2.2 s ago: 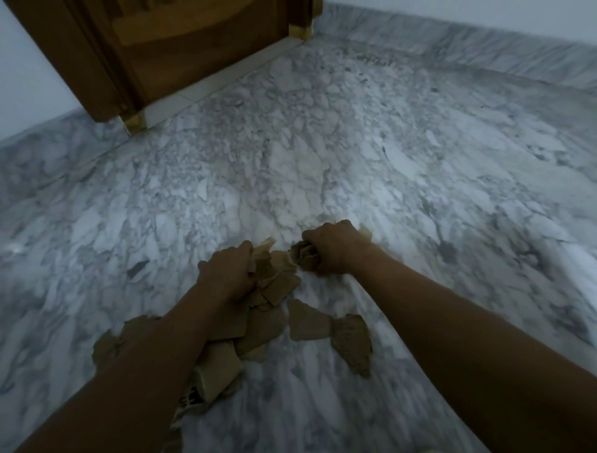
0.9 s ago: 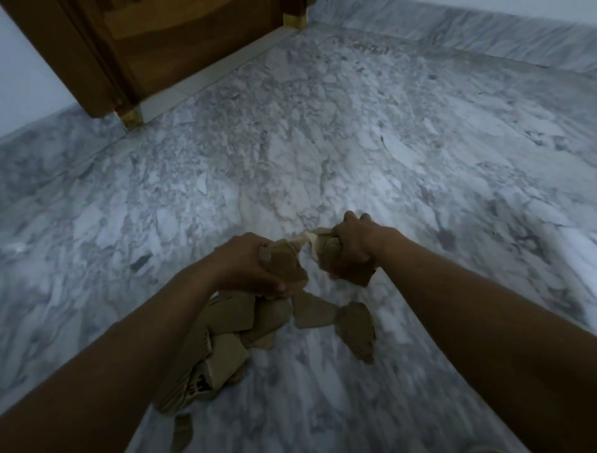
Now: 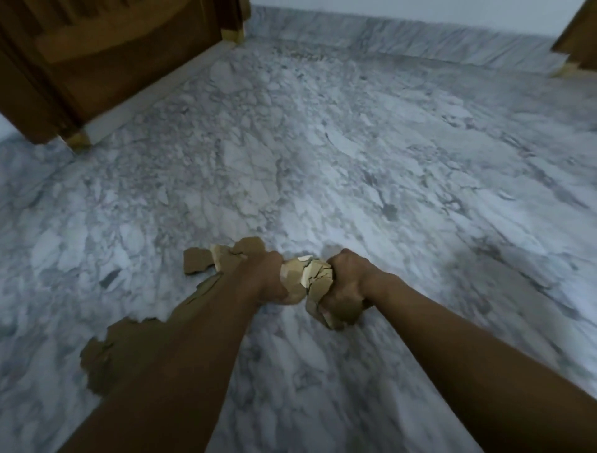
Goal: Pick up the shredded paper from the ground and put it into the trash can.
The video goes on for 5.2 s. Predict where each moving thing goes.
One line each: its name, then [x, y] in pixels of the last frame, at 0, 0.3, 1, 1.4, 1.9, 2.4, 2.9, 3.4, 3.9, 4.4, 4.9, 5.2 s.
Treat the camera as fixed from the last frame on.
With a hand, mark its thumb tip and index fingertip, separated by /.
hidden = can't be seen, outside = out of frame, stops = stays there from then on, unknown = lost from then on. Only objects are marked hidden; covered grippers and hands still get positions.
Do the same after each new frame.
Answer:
bunch of torn brown cardboard pieces: [315, 283] [316, 278] [354, 193] outside outside outside hidden hidden hidden hidden hidden hidden
bunch of torn brown cardboard pieces: [154, 332] [154, 332] [154, 332] [154, 332] [154, 332] [154, 332] [154, 332] [154, 332] [191, 331] [187, 331] [169, 337] [172, 345]
left hand: [295, 296]/[282, 272] [285, 251]/[269, 231] [331, 153]/[355, 170] outside outside outside outside/[482, 23] [143, 269]/[154, 277] [159, 354]/[147, 331] [157, 337]/[120, 331] [59, 423]/[21, 449] outside/[33, 448]
right hand: [315, 305]/[332, 298] [322, 305]/[328, 277] [360, 162]/[349, 172] outside outside outside [550, 25]/[521, 26] [234, 278]/[222, 260] [197, 316]/[190, 289] [198, 307]/[196, 292] [177, 338]/[197, 318] [180, 346]/[199, 315]

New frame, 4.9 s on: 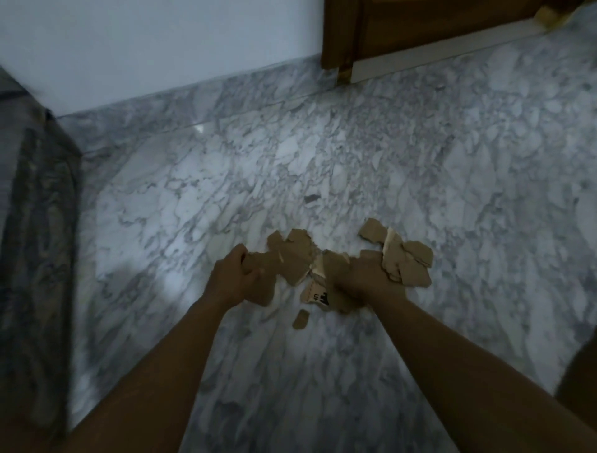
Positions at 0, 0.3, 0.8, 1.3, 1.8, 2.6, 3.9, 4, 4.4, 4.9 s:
bunch of torn brown cardboard pieces: [328, 271] [320, 276] [326, 267] [338, 266] [310, 249] [310, 254] [353, 256] [354, 258] [373, 257] [375, 264]
left hand: [263, 272]/[246, 269] [258, 292]/[244, 270] [261, 272]/[259, 268] [304, 275]/[284, 244] [263, 274]/[255, 266] [274, 278]/[269, 258] [299, 277]/[289, 260] [296, 272]/[289, 257] [304, 278]/[303, 245] [306, 276]/[298, 254]
right hand: [333, 276]/[348, 271] [330, 282]/[349, 270] [340, 273]/[347, 270] [362, 276]/[366, 264] [309, 244]/[329, 248] [331, 247]/[335, 245] [357, 241]/[361, 218] [364, 241]/[371, 229] [400, 252]/[406, 245] [397, 275]/[398, 244]

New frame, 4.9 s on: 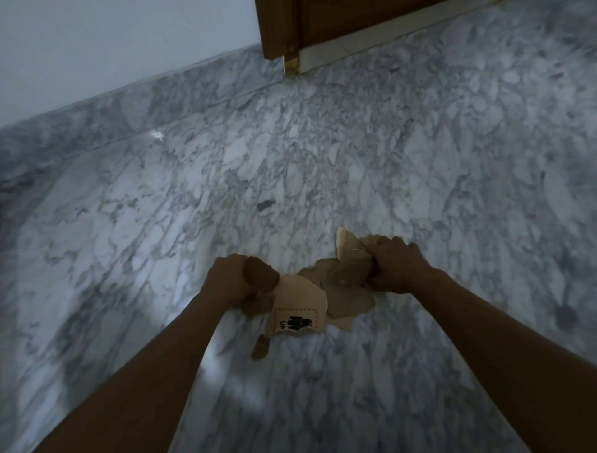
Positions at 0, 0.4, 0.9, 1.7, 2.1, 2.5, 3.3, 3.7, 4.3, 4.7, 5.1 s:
bunch of torn brown cardboard pieces: [319, 285] [338, 283] [360, 295] [332, 282] [328, 283] [331, 280] [308, 309] [312, 296] [318, 283] [296, 296] [316, 270]
left hand: [262, 296]/[253, 271] [304, 316]/[290, 288] [373, 342]/[361, 300] [265, 322]/[248, 293] [259, 319]/[252, 296] [262, 319]/[249, 298] [268, 380]/[280, 340] [279, 323]/[275, 298] [277, 298]/[262, 283] [261, 305]/[240, 290] [285, 274]/[272, 268]
right hand: [363, 281]/[362, 245] [397, 290]/[403, 276] [416, 282]/[424, 263] [365, 257]/[380, 248] [373, 259]/[389, 256] [356, 245]/[379, 241] [335, 289]/[345, 270] [335, 301]/[346, 269] [341, 294]/[352, 276] [330, 300]/[343, 274] [336, 268]/[345, 257]

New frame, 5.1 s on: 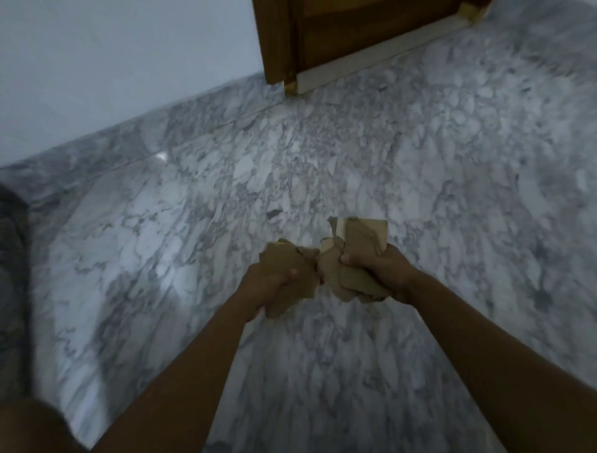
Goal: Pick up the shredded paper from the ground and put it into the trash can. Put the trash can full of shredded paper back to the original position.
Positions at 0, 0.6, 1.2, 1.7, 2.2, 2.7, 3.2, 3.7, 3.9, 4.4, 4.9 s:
bunch of torn brown cardboard pieces: [325, 266] outside hidden hidden hidden hidden hidden hidden hidden hidden hidden
left hand: [298, 271]/[286, 267] outside unknown
right hand: [342, 262]/[349, 254] outside unknown

